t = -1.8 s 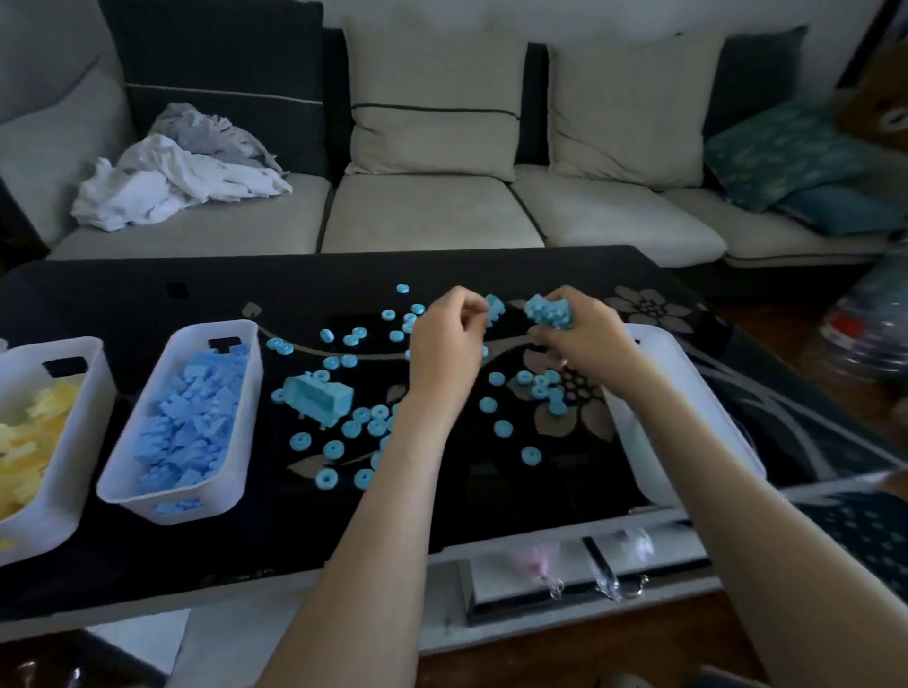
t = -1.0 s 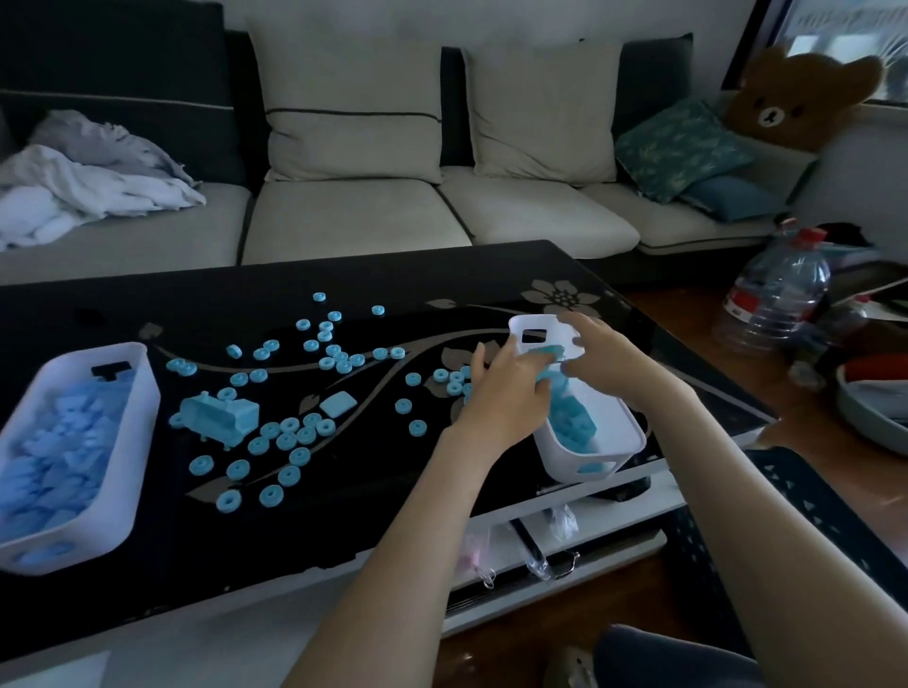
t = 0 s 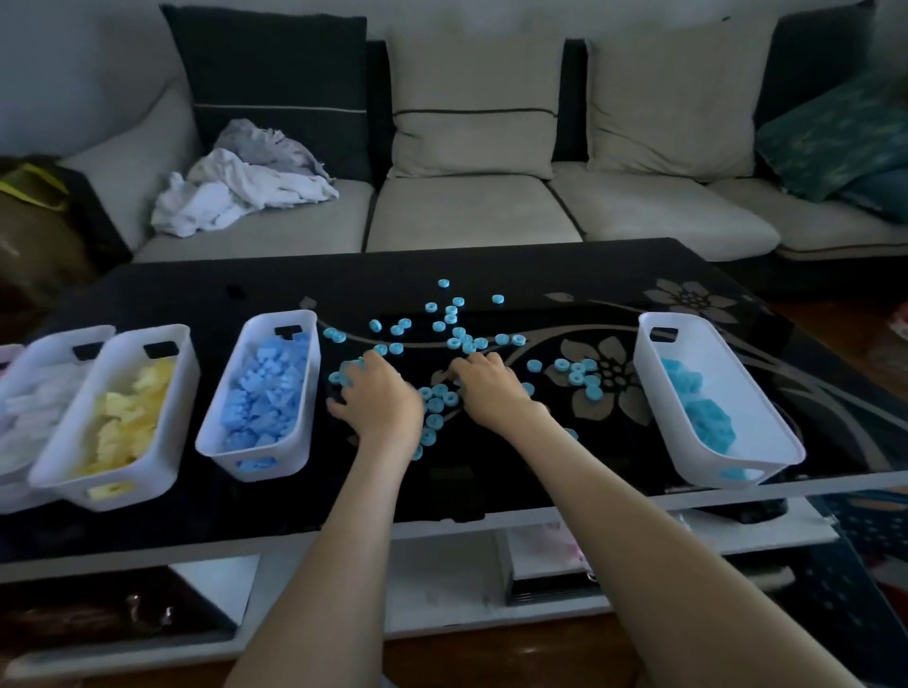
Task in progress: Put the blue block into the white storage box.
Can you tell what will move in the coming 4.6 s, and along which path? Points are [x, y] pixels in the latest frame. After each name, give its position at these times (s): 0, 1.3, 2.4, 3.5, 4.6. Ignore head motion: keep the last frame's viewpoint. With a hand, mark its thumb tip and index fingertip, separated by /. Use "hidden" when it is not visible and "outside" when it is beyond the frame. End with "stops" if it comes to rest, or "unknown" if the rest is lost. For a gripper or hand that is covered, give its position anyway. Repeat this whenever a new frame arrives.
large teal block: [349, 372] [739, 348] hidden hidden hidden
left hand: [394, 386]/[366, 360] [725, 361]/[722, 330] [418, 410]/[405, 383] [469, 362]/[451, 389] [769, 368]/[746, 372]
right hand: [473, 383]/[455, 370] [757, 352]/[753, 321] [501, 390]/[511, 372] [517, 409]/[526, 419] [760, 372]/[740, 366]

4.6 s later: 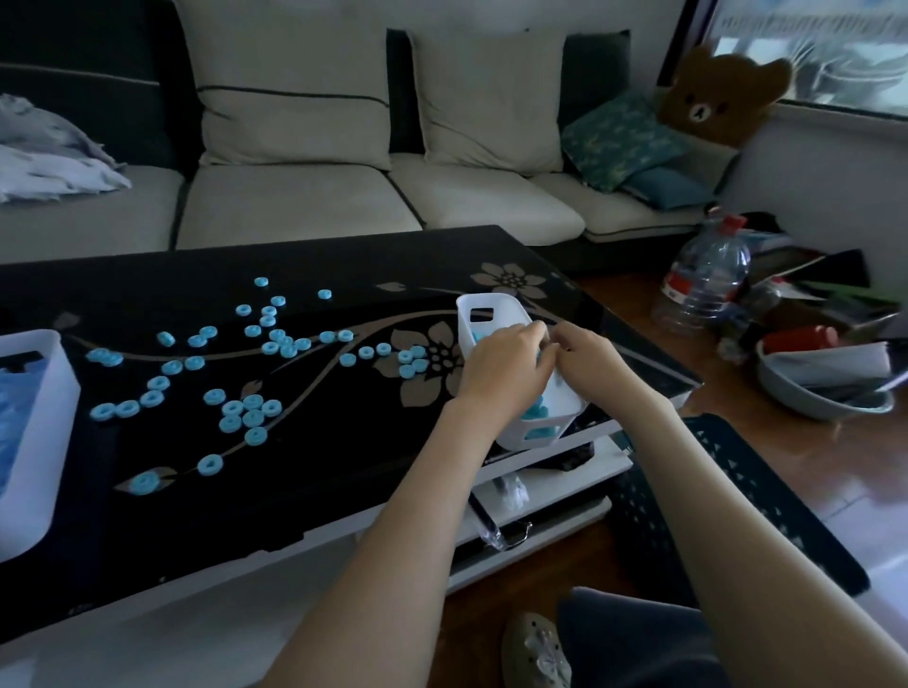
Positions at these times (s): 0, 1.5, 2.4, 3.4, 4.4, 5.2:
white storage box for teal blocks: [528, 390] [472, 376] [513, 368] [495, 374] stops
left hand: [553, 335]/[539, 341] [433, 392]/[410, 355] [428, 385]/[410, 386] [487, 329]/[471, 305] [215, 423]/[193, 425] [206, 412]/[202, 441]
right hand: [553, 340]/[540, 336] [471, 331]/[444, 293] [509, 349]/[513, 336] [527, 331]/[511, 314] [215, 420]/[218, 390] [246, 384]/[264, 399]

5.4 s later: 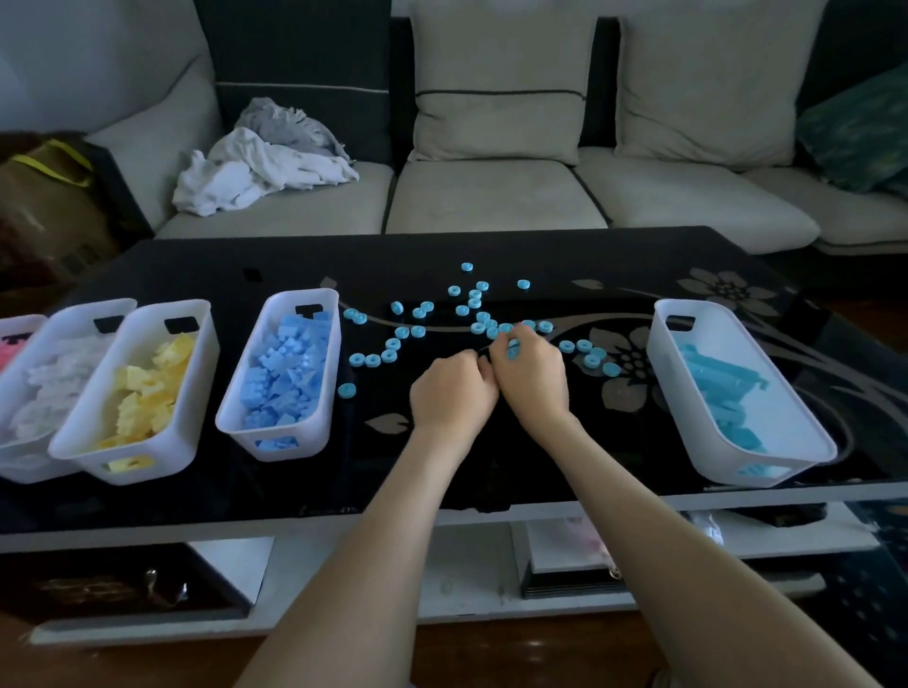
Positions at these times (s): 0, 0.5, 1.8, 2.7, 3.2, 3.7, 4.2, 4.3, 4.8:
left hand: [481, 348]/[476, 378] [631, 337]/[623, 375] [676, 354]/[685, 330] [435, 362]/[397, 332] [449, 348]/[433, 340] [483, 351]/[476, 379] [483, 359]/[482, 390] [485, 352]/[485, 387] [715, 311]/[704, 351]
right hand: [500, 334]/[504, 355] [737, 318]/[739, 341] [722, 320]/[702, 296] [494, 342]/[509, 302] [498, 333]/[509, 337] [517, 356]/[511, 340] [557, 350]/[559, 341] [605, 327]/[592, 308] [755, 328]/[733, 333]

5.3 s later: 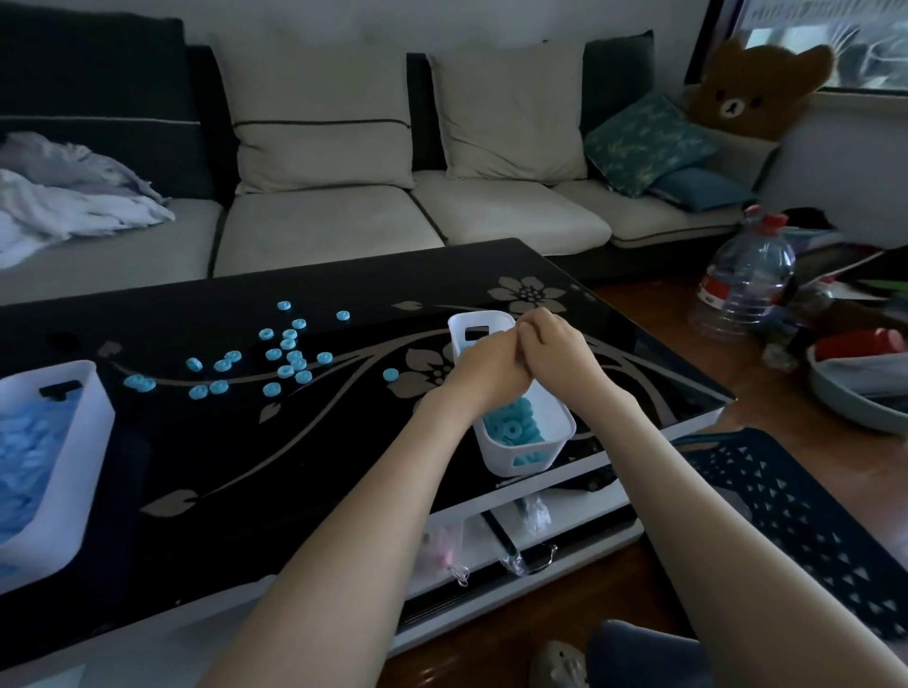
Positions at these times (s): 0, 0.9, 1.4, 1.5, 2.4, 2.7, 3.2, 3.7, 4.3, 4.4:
left hand: [518, 357]/[524, 371] [274, 372]/[258, 347] [273, 369]/[260, 362] [278, 369]/[272, 370] [387, 317]/[372, 323] [493, 336]/[488, 327] [471, 317]/[479, 318] [210, 363]/[138, 345] [262, 343]/[250, 336] [263, 340]/[258, 336]
right hand: [523, 322]/[514, 322] [307, 374]/[325, 332] [285, 371]/[297, 359] [287, 370]/[298, 361] [484, 307]/[488, 328] [508, 298]/[509, 323] [480, 279]/[468, 276] [321, 338]/[365, 316] [262, 334]/[267, 312] [263, 336]/[262, 319]

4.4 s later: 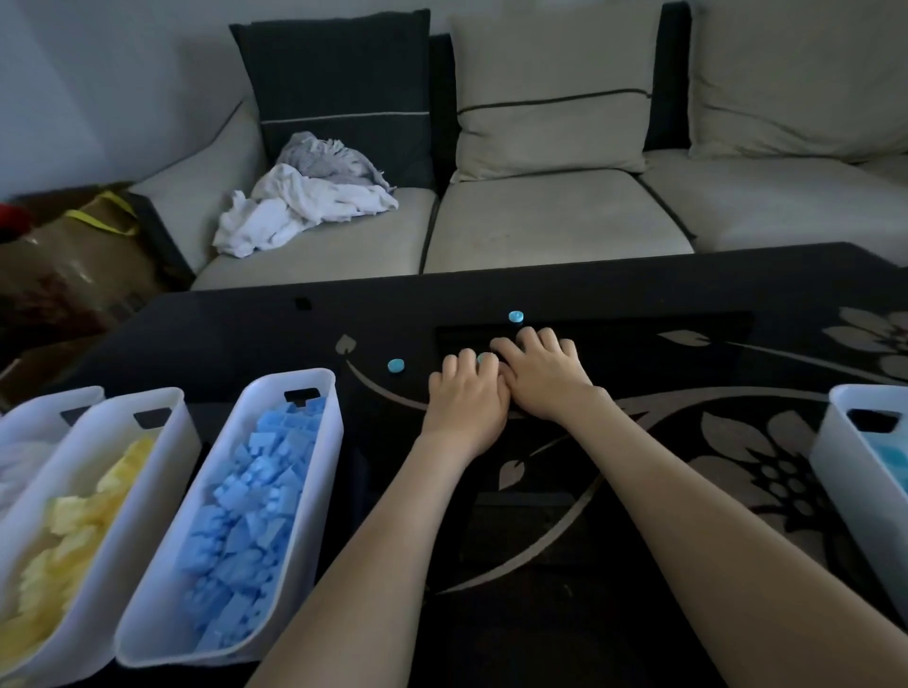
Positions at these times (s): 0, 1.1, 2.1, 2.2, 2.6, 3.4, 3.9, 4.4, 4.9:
white storage box for teal blocks: [868, 475] [868, 475] [868, 475] [868, 475] [868, 475] [868, 475] [868, 475] [868, 475] [884, 533]
left hand: [501, 367]/[492, 357] [558, 434]/[515, 413] outside outside [510, 378]/[517, 346] [449, 350]/[444, 334] [540, 353]/[526, 351] outside outside
right hand: [498, 358]/[495, 334] [882, 374]/[883, 422] outside outside [624, 360]/[627, 306] [517, 333]/[504, 286] [552, 347]/[549, 324] outside outside

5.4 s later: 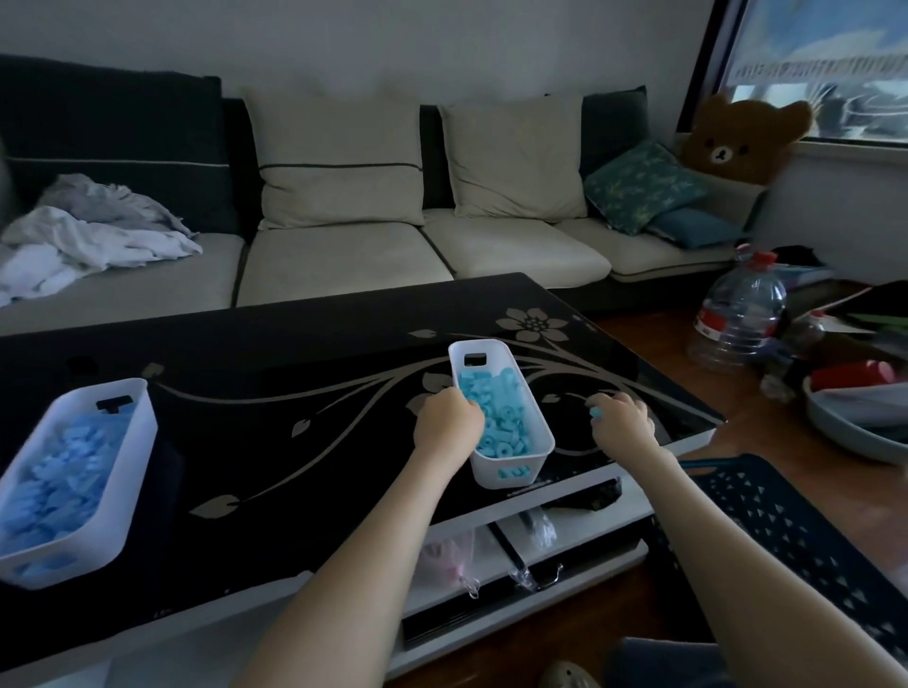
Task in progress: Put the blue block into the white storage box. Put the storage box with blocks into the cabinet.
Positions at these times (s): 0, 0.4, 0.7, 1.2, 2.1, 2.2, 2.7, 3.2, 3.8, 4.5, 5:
white storage box for teal blocks: [499, 414] [543, 403] [567, 400] [540, 395] [283, 578] [254, 615] outside outside [342, 627] [353, 622] [353, 622]
left hand: [461, 401]/[462, 417] [519, 389]/[513, 396] [553, 389]/[550, 394] [518, 388]/[516, 358] [217, 620]/[159, 614] [178, 673]/[134, 651] outside outside [328, 667]/[336, 651] [284, 623]/[292, 601] [92, 645]/[107, 624]
right hand: [600, 418]/[590, 397] [638, 409]/[646, 397] [637, 376]/[637, 369] [573, 366]/[585, 367] [350, 598]/[307, 605] [318, 641]/[278, 642] outside [387, 679]/[379, 669] [376, 649]/[372, 636] [361, 637]/[356, 631] [98, 578]/[94, 505]

